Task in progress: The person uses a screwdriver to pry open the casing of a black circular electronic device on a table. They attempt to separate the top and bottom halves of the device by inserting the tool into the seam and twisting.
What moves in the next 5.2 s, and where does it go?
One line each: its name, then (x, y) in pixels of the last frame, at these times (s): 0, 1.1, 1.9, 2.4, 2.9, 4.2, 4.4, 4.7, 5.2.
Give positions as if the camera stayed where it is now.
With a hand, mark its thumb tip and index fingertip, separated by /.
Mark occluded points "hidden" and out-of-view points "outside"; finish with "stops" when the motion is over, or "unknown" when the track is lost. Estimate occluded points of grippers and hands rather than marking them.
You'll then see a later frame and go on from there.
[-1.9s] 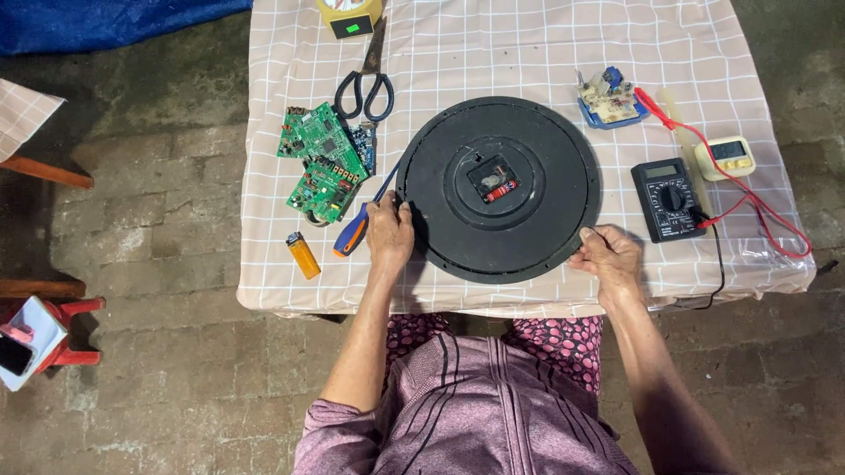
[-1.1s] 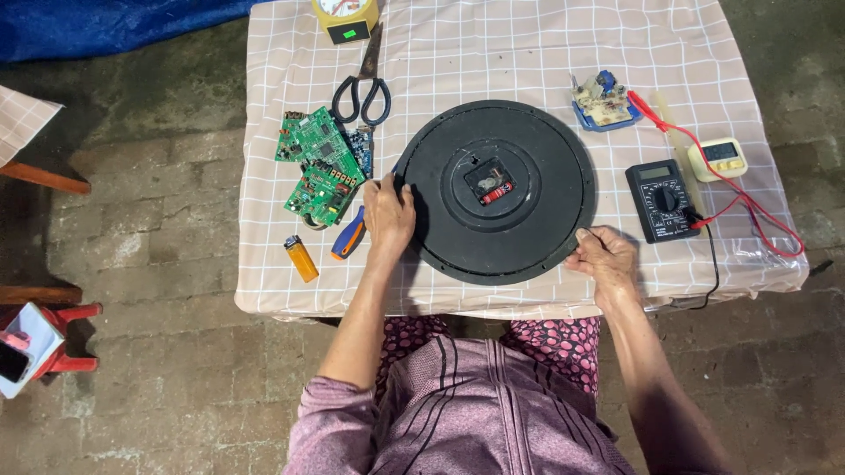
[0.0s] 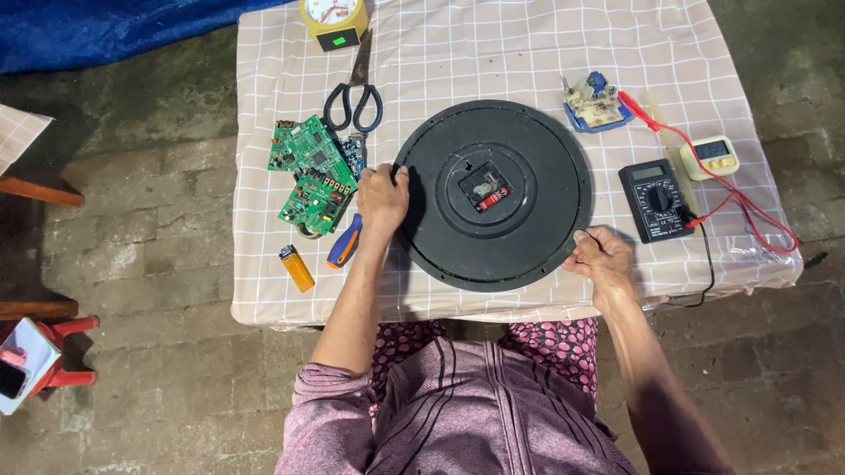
left hand: (401, 169)/(392, 172) (396, 176)/(399, 183) (397, 177)/(400, 181) (397, 178)/(401, 183) (398, 178)/(402, 184) (397, 186)/(401, 184) stops
right hand: (579, 233)/(577, 238) (591, 214)/(593, 216) (592, 212)/(594, 213) stops

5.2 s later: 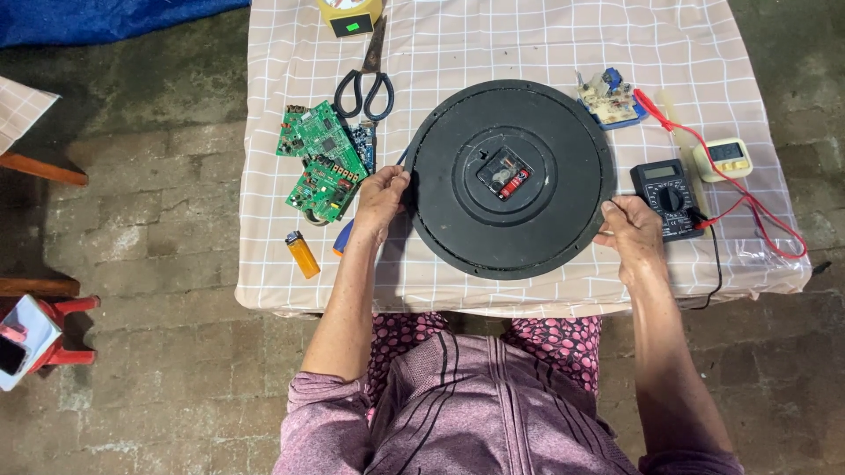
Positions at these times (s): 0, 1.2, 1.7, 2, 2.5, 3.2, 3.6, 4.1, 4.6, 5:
blue and orange screwdriver: (345, 234) (345, 234) (345, 234) (345, 234) (345, 234) (345, 234) (345, 234) (345, 234) (345, 234) (359, 203)
left hand: (407, 176)/(410, 174) (410, 169)/(408, 172) (402, 168)/(407, 188) (402, 170)/(406, 186) (406, 171)/(407, 181) (401, 166)/(407, 180) (397, 169)/(401, 184) (405, 184)/(409, 197) (408, 197)/(415, 203) (413, 197)/(417, 208)
right hand: (604, 204)/(605, 205) (611, 197)/(613, 196) (624, 182)/(617, 187) (624, 183)/(616, 190) (620, 185)/(614, 193) (609, 190)/(612, 190) (603, 194)/(610, 192) (604, 196)/(613, 196) (455, 180)/(459, 182) (344, 239)/(338, 232)

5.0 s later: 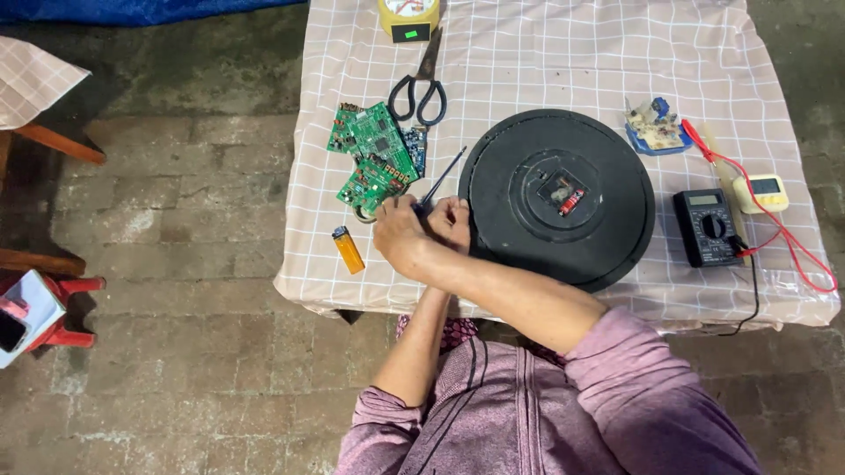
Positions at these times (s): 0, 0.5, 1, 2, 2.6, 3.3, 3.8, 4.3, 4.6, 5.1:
blue and orange screwdriver: (428, 198) (433, 162) (691, 270) (656, 279) (627, 281) (658, 258) (762, 264) (764, 295) (716, 245) (712, 234)
left hand: (461, 200)/(464, 210) (456, 216)/(460, 214) (457, 201)/(464, 200) (456, 196)/(462, 193) (458, 195)/(465, 195) (463, 187)/(465, 195) (466, 185)/(462, 199) (466, 191)/(469, 194) (463, 195)/(466, 198) (470, 191)/(468, 195)
right hand: (396, 234)/(389, 226) (424, 172)/(423, 140) (660, 265)/(679, 241) (648, 307)/(636, 258) (625, 308)/(587, 283) (661, 261)/(667, 207) outside/(835, 282) (694, 293)/(703, 304) (658, 249)/(654, 250) (647, 239)/(640, 234)

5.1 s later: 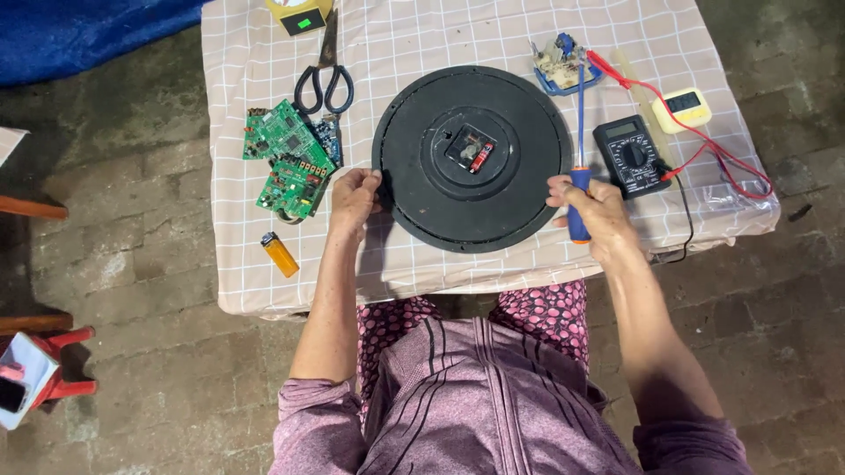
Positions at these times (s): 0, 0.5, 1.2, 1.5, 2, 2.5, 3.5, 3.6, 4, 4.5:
blue and orange screwdriver: (581, 168) (590, 154) (578, 156) (581, 153) (587, 151) (581, 155) (578, 157) stops
left hand: (378, 173)/(380, 177) (380, 173)/(380, 178) (377, 166)/(371, 167) (376, 169)/(368, 166) (370, 168)/(360, 166) (370, 167)/(358, 164) (455, 262)/(464, 255) (453, 263)/(462, 256) (447, 264)/(457, 255) (453, 265)/(465, 252)
right hand: (556, 185)/(553, 180) (571, 169)/(572, 169) (557, 173)/(562, 169) (559, 170)/(563, 166) (562, 168)/(564, 165) (555, 170)/(557, 170) (549, 173)/(554, 176) stops

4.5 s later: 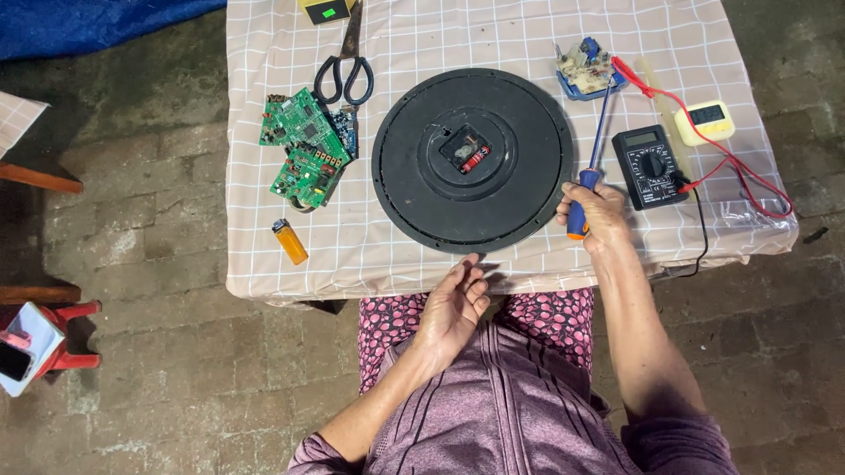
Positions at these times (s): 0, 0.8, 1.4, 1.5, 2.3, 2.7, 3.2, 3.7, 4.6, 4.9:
blue and orange screwdriver: (590, 170) (588, 172) (588, 173) (588, 173) (596, 184) (598, 185) (598, 185) (597, 180) (600, 156) (598, 151)
left hand: (461, 268)/(473, 257) (497, 249)/(490, 244) (495, 252)/(490, 244) (495, 252)/(489, 244) (498, 254)/(492, 247) (524, 238)/(519, 233) (520, 233)/(519, 240) (506, 242)/(496, 236) (370, 153)/(372, 152) (379, 155)/(382, 161)
right hand: (559, 184)/(566, 189) (558, 186)/(563, 192) (559, 187)/(563, 190) (559, 188)/(563, 191) (575, 198)/(563, 195) (580, 198)/(565, 194) (580, 197)/(565, 195) (577, 193)/(567, 192) (579, 169)/(573, 170) (575, 166)/(573, 168)

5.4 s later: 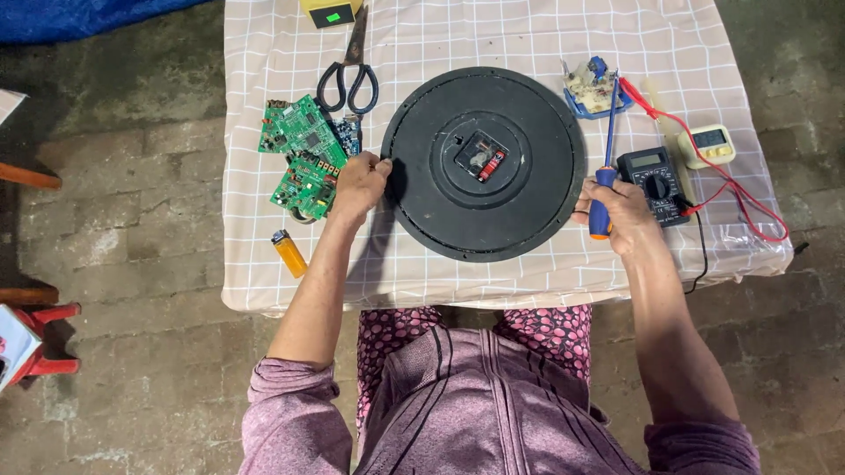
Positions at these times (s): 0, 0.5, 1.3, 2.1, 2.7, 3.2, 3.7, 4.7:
round black wall clock casing: (483, 164) (480, 166) (478, 167) (475, 157) (475, 158) (474, 162) (471, 166) (469, 150)
blue and orange screwdriver: (607, 166) (606, 162) (633, 224) (614, 325) (604, 321) (597, 190) (589, 160) (564, 123)
left hand: (388, 162)/(386, 168) (384, 171)/(385, 176) (383, 177)/(376, 182) (382, 149)/(378, 147) (380, 151)/(379, 155) (376, 161)/(376, 167) (376, 187)/(380, 196) (417, 234)/(428, 235)
right hand: (582, 183)/(582, 184) (580, 179)/(581, 177) (622, 242)/(632, 233) (627, 354)/(621, 334) (609, 349)/(600, 339) (572, 204)/(573, 202) (570, 179)/(573, 175) (564, 145)/(573, 140)

